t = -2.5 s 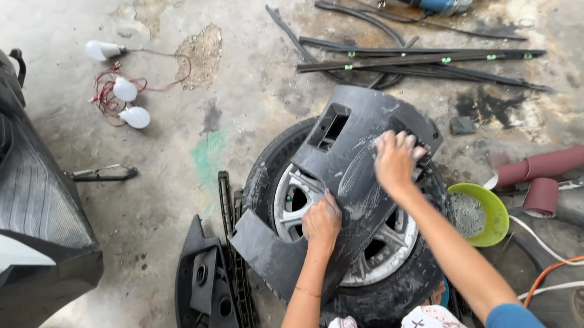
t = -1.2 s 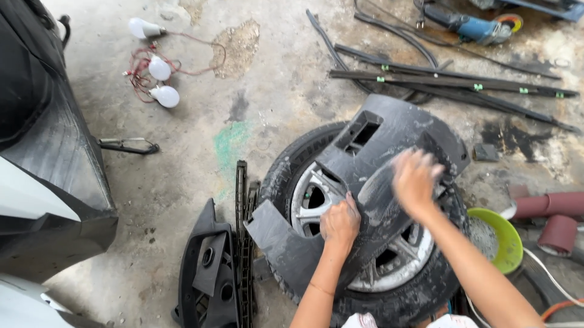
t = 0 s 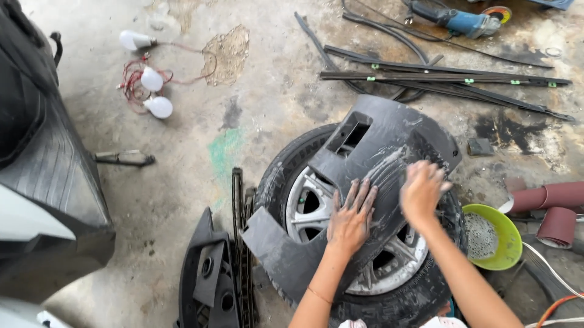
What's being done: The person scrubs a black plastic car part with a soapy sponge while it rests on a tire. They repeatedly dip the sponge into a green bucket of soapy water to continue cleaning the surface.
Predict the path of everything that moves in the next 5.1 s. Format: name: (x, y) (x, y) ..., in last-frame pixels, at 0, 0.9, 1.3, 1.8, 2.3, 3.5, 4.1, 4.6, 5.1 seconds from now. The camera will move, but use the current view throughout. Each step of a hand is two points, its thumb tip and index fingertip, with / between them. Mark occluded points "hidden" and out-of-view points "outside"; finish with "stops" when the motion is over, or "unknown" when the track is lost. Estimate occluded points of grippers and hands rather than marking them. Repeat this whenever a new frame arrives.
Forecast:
small gray sanding sponge pad: (423, 175) (429, 197) (417, 211) (407, 220) (432, 200) (444, 206) (440, 239) (440, 231) (416, 180)
left hand: (371, 209)/(375, 185) (390, 185)/(398, 165) (390, 186)/(400, 162) (395, 184)/(402, 162) (390, 184)/(400, 162) (399, 232)/(410, 207) (413, 227)/(427, 203) (421, 217)/(423, 189) (384, 196)/(384, 171)
right hand: (414, 173)/(421, 166) (418, 193)/(416, 199) (406, 208)/(403, 209) (396, 221)/(391, 220) (425, 199)/(420, 203) (452, 200)/(443, 209) (454, 230)/(449, 237) (444, 230)/(450, 226) (412, 173)/(413, 177)

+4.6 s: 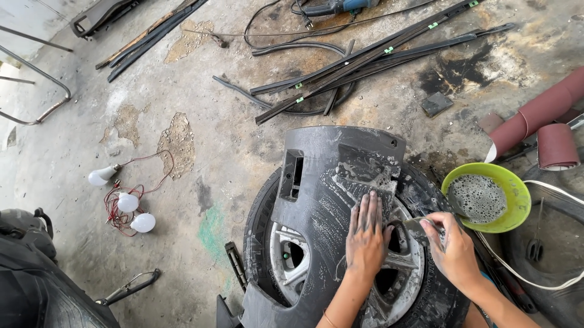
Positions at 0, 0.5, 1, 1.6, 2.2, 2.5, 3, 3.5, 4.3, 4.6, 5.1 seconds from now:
small gray sanding sponge pad: (421, 230) (375, 188) (363, 183) (381, 185) (379, 198) (383, 194) (389, 202) (371, 160) (371, 208) (348, 188) (384, 199)
left hand: (393, 226)/(380, 198) (347, 223)/(333, 201) (351, 222)/(335, 201) stops
right hand: (423, 227)/(429, 219) (367, 183)/(370, 185) (354, 187)/(355, 191) (367, 186)/(368, 187) (367, 204)/(372, 205) (377, 207)/(374, 199) (376, 204)/(382, 206) (369, 148)/(375, 158) (384, 220)/(370, 204) (370, 205)/(344, 188) (395, 217)/(375, 198)

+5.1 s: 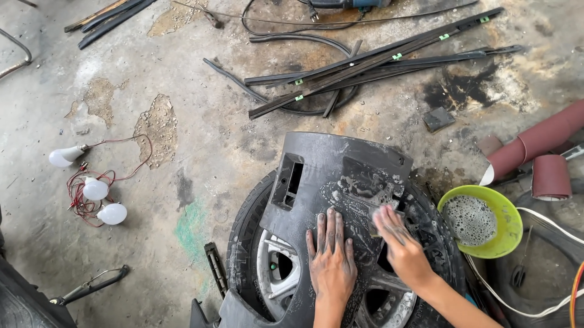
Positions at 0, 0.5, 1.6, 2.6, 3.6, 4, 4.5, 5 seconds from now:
small gray sanding sponge pad: (386, 218) (351, 193) (357, 201) (369, 211) (382, 228) (407, 232) (414, 253) (428, 241)
left hand: (349, 240)/(337, 214) (349, 238)/(337, 212) (347, 239)/(339, 213) (346, 236)/(336, 210) (345, 237)/(335, 211) (351, 236)/(339, 209) (383, 240)/(396, 217) (383, 224)/(381, 197)
right hand: (394, 236)/(378, 218) (366, 209)/(345, 193) (369, 214)/(351, 198) (377, 222)/(361, 207) (390, 239)/(376, 225) (410, 243)/(400, 224) (415, 264)/(415, 244) (431, 252)/(435, 238)

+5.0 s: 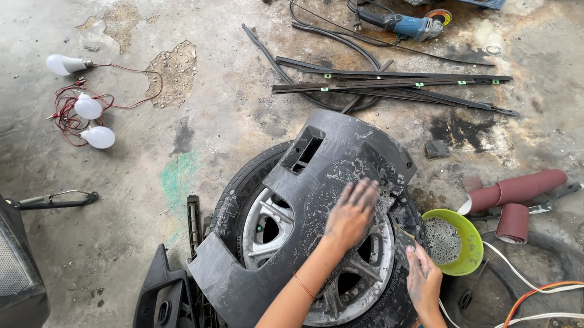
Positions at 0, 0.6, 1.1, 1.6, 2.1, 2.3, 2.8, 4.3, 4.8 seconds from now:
small gray sanding sponge pad: (408, 241) (363, 187) (370, 203) (353, 176) (379, 203) (353, 175) (385, 213) (391, 211) (459, 244)
left hand: (376, 214)/(381, 190) (340, 210)/(331, 184) (341, 209)/(333, 183) (340, 208)/(334, 182) (342, 208)/(336, 181) (342, 207)/(337, 180) (343, 207)/(336, 179) (348, 208)/(338, 180) (394, 219)/(394, 195)
right hand: (410, 248)/(413, 241) (370, 206)/(359, 189) (371, 217)/(360, 202) (357, 192)/(346, 175) (391, 225)/(379, 200) (362, 197)/(348, 174) (390, 231)/(384, 210) (399, 230)/(390, 206) (456, 253)/(460, 241)

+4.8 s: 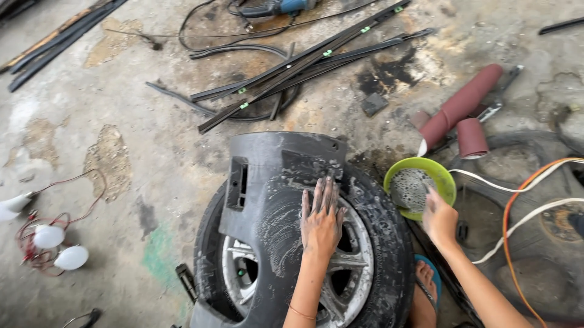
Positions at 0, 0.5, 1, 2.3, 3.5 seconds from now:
small gray sanding sponge pad: (427, 190) (390, 184) (294, 202) (257, 240) (278, 224)
left hand: (346, 208)/(336, 184) (322, 217)/(312, 193) (282, 266)/(264, 248) (265, 289)/(264, 284) (270, 284)/(263, 276)
right hand: (428, 200)/(427, 187) (395, 180)/(399, 177) (311, 214)/(288, 198) (263, 245)/(248, 242) (281, 230)/(269, 221)

